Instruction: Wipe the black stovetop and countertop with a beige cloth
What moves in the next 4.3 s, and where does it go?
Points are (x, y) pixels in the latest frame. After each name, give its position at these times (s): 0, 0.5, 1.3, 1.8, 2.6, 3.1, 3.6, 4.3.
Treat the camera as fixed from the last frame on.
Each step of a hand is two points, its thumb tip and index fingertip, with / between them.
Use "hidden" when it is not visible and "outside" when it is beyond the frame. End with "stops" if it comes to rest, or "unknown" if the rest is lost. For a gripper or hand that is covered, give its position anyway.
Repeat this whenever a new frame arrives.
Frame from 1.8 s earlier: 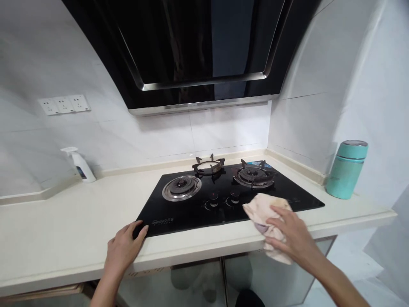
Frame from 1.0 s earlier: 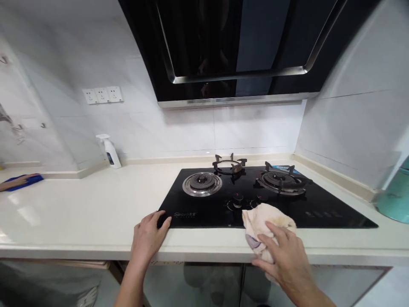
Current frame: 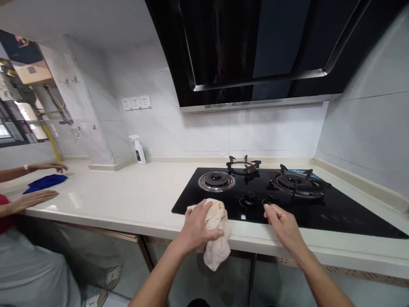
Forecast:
beige cloth: (214, 229) (271, 237) (148, 231) (219, 241) (223, 246) (151, 233) (200, 234) (231, 212)
left hand: (216, 230)/(210, 204) (281, 271)/(272, 224) (145, 242)/(145, 218) (225, 263)/(213, 228) (228, 259)/(216, 233) (152, 237)/(143, 220) (201, 237)/(193, 219) (237, 214)/(229, 190)
right hand: (264, 207)/(266, 223) (271, 210)/(274, 221) (269, 215)/(278, 231) unknown

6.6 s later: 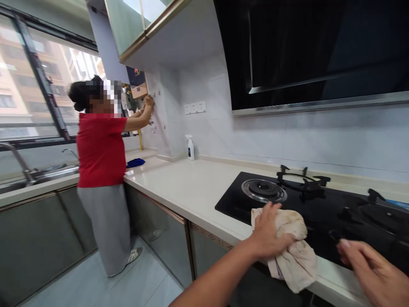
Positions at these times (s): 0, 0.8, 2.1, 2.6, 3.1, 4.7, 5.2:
beige cloth: (289, 243) (276, 207) (386, 261) (398, 263) (330, 204) (334, 232) outside
left hand: (293, 239)/(280, 205) (225, 200)/(221, 195) (225, 199)/(222, 194) (225, 200)/(221, 195) (226, 199)/(221, 195) (223, 197)/(219, 192) (223, 197)/(220, 193)
right hand: (334, 238)/(329, 241) (268, 195)/(274, 190) (357, 223)/(359, 223) (359, 224)/(360, 221) (301, 204)/(301, 198) (322, 228)/(321, 228) (397, 253)/(401, 256)

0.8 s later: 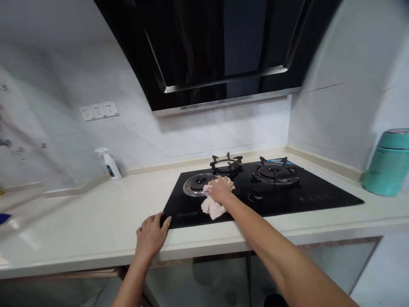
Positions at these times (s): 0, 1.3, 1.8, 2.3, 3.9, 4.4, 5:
beige cloth: (216, 199) (276, 203) (279, 201) (246, 179) (250, 203) (287, 204) (325, 201)
right hand: (207, 191)/(211, 184) (260, 186)/(261, 185) (261, 186)/(261, 183) (231, 187)/(230, 182) (243, 203)/(243, 204) (277, 196)/(279, 196) (309, 193)/(310, 193)

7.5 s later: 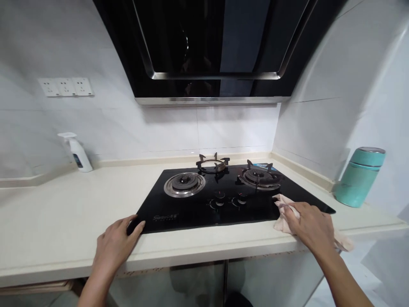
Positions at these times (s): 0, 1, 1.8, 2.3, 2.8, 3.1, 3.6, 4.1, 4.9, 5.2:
beige cloth: (295, 218) (247, 223) (201, 238) (278, 227) (183, 234) (187, 246) (273, 237) (238, 238) (185, 224) (192, 222)
right hand: (288, 208)/(287, 208) (236, 220)/(237, 217) (196, 238)/(191, 238) (266, 220)/(267, 218) (170, 242)/(171, 239) (176, 265)/(173, 253) (272, 256)/(261, 228) (228, 263)/(215, 234) (193, 212)/(186, 205) (202, 214)/(198, 212)

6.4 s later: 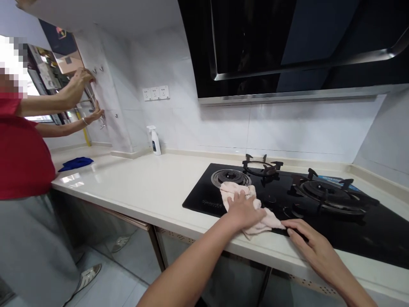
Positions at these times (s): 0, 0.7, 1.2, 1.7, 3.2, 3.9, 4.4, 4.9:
beige cloth: (246, 208) (189, 196) (188, 212) (269, 234) (229, 235) (223, 236) (168, 218) (183, 224)
left hand: (266, 213)/(254, 197) (192, 187)/(192, 187) (199, 217)/(193, 205) (300, 271)/(281, 237) (243, 260)/(234, 242) (230, 266)/(221, 237) (166, 228)/(163, 213) (184, 229)/(183, 216)
right hand: (289, 230)/(280, 226) (288, 237)/(280, 230) (286, 239)/(280, 233) (292, 237)/(287, 234) (288, 240)/(283, 234) stops

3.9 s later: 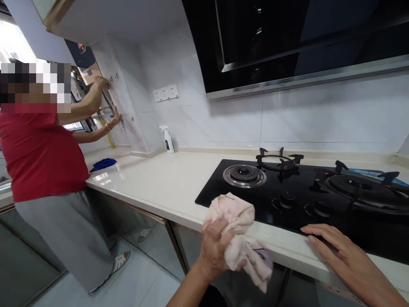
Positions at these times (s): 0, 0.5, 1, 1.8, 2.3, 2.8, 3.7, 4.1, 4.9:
beige cloth: (236, 232) (182, 213) (196, 219) (256, 242) (259, 245) (247, 218) (249, 220) (251, 219) (198, 207)
left hand: (244, 262)/(234, 232) (181, 222)/(178, 208) (197, 224)/(196, 211) (263, 261)/(263, 239) (257, 234)/(258, 232) (245, 203)/(245, 196) (257, 220)/(252, 209) (257, 219)/(254, 209) (198, 200)/(195, 199)

